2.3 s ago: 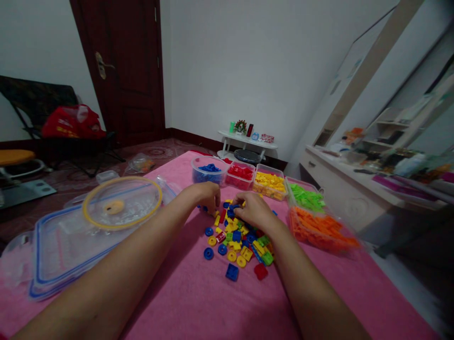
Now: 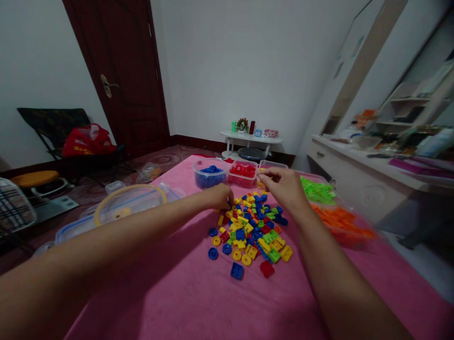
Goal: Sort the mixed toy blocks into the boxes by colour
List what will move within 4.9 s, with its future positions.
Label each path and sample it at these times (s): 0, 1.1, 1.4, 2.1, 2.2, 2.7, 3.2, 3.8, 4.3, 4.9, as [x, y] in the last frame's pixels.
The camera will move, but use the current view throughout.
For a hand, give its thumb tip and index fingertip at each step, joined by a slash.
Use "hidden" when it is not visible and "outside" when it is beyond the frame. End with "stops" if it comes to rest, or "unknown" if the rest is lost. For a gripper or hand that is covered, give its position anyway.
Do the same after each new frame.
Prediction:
handful of blue blocks: hidden [228, 192] [230, 200] hidden hidden hidden [234, 199] [225, 160] hidden hidden
left hand: [227, 206]/[233, 205] [231, 189]/[233, 188] [236, 179]/[241, 193] [220, 249]/[226, 242] [221, 253]/[231, 239] [229, 231]/[229, 229] [244, 185]/[246, 198] [233, 147]/[230, 156] [251, 188]/[250, 187] [253, 221]/[254, 217]
right hand: [261, 175]/[257, 176] [213, 249]/[206, 254] [234, 201]/[230, 195] [262, 231]/[261, 228] [265, 227]/[261, 223] [241, 236]/[239, 228] [240, 192]/[240, 185] [263, 177]/[261, 179] [264, 202]/[264, 202] [269, 225]/[273, 222]

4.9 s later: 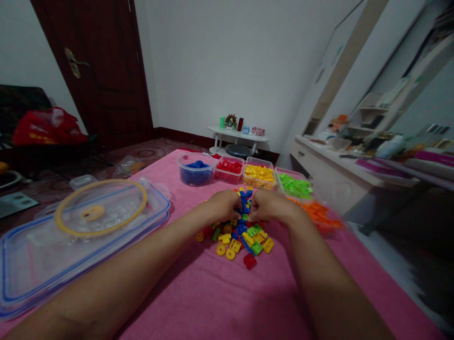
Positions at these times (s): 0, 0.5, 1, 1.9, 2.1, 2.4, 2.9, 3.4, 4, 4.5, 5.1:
handful of red blocks: hidden hidden hidden [234, 193] [232, 161] hidden hidden hidden hidden hidden hidden
left hand: [238, 217]/[239, 213] [237, 239]/[240, 236] [239, 236]/[240, 232] [241, 180]/[244, 181] [239, 154]/[239, 154] [246, 157]/[243, 154] [233, 183]/[235, 184] [246, 269]/[256, 267] [232, 190]/[229, 191] [221, 200]/[220, 199] [218, 205]/[219, 202]
right hand: [253, 219]/[256, 217] [259, 213]/[259, 210] [253, 217]/[253, 213] [254, 174]/[253, 176] [260, 171]/[257, 171] [255, 178]/[251, 176] [216, 228]/[209, 228] [259, 189]/[255, 186] [250, 194]/[247, 193] [237, 203]/[235, 202] [241, 203]/[239, 205]

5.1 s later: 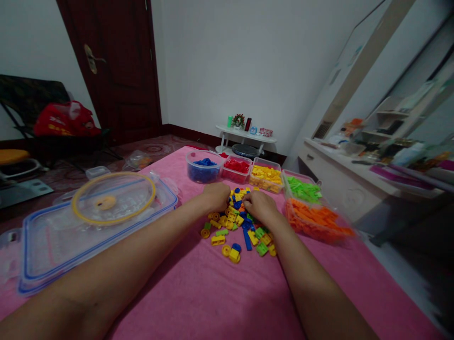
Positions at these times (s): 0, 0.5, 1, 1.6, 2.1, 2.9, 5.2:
left hand: [225, 203]/[225, 201] [238, 180]/[241, 191] [248, 192]/[240, 202] [238, 213]/[239, 215] [240, 200]/[240, 202] [243, 191]/[240, 194] [246, 210]/[247, 207]
right hand: [248, 203]/[245, 205] [247, 196]/[245, 195] [246, 196]/[242, 195] [251, 199]/[251, 203] [248, 198]/[245, 199] unknown

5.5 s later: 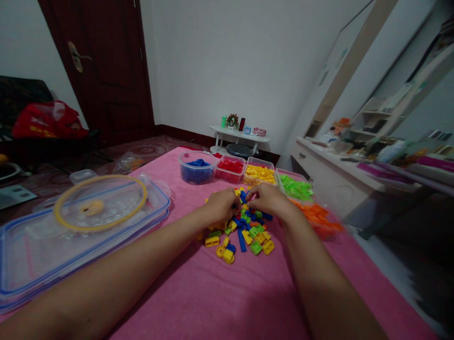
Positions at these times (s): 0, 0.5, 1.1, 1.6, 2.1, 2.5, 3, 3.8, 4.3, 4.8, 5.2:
handful of red blocks: hidden [229, 201] [231, 200] [237, 167] hidden hidden hidden hidden hidden hidden hidden
handful of blue blocks: hidden hidden hidden hidden hidden hidden hidden hidden [229, 187] [235, 196] [230, 189]
left hand: [238, 212]/[241, 210] [245, 188]/[240, 195] [238, 178]/[246, 191] [241, 164]/[242, 162] [242, 145]/[240, 151] [245, 202]/[252, 193] [242, 207]/[245, 193] [233, 198]/[238, 195] [231, 176]/[237, 182] [237, 173]/[245, 187] [242, 180]/[243, 183]
right hand: [250, 205]/[246, 203] [252, 195]/[248, 190] [267, 188]/[272, 187] [265, 175]/[263, 176] [255, 188]/[253, 184] [249, 204]/[243, 192] [255, 200]/[251, 193] [251, 204]/[247, 201] [243, 206]/[232, 201] [240, 183]/[240, 181] [249, 178]/[244, 178]

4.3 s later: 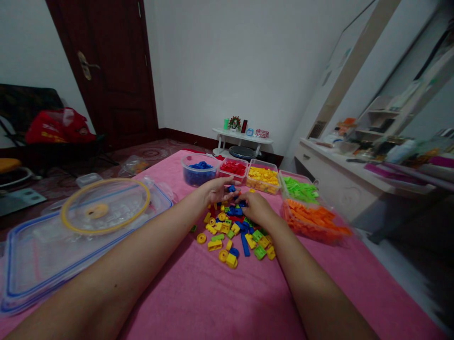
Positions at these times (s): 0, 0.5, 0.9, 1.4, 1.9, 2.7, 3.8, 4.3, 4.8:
handful of blue blocks: [231, 190] [237, 199] [232, 192] hidden hidden hidden hidden hidden hidden
left hand: [233, 178]/[239, 184] [239, 176]/[247, 190] [244, 182]/[245, 185] [222, 155]/[220, 152] [247, 201]/[249, 198] [237, 213]/[237, 213] [241, 175]/[242, 179] [219, 159]/[218, 159] [241, 204]/[243, 197]
right hand: [245, 209]/[235, 203] [242, 186]/[243, 183] [251, 180]/[247, 180] [250, 182]/[247, 182] [270, 206]/[260, 202] [252, 204]/[247, 200] [253, 179]/[250, 179] [260, 187]/[256, 184] [268, 212]/[258, 206]

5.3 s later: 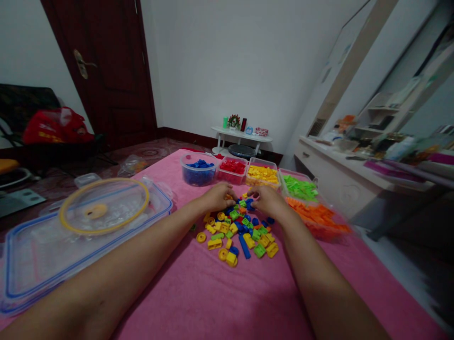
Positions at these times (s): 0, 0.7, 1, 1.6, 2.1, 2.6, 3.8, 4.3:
handful of green blocks: hidden hidden hidden hidden [243, 192] [213, 176] [252, 182] [309, 176]
left hand: [234, 203]/[238, 199] [233, 205]/[241, 204] [222, 198]/[227, 201] [226, 212]/[227, 207] [243, 183]/[243, 190] [221, 165]/[222, 170] [233, 164]/[246, 173] [228, 167]/[238, 177]
right hand: [255, 202]/[248, 195] [248, 201]/[244, 196] [243, 221]/[232, 216] [236, 222]/[232, 216] [250, 196]/[246, 191] [204, 212]/[200, 210] [258, 175]/[254, 177] [320, 160]/[305, 167]

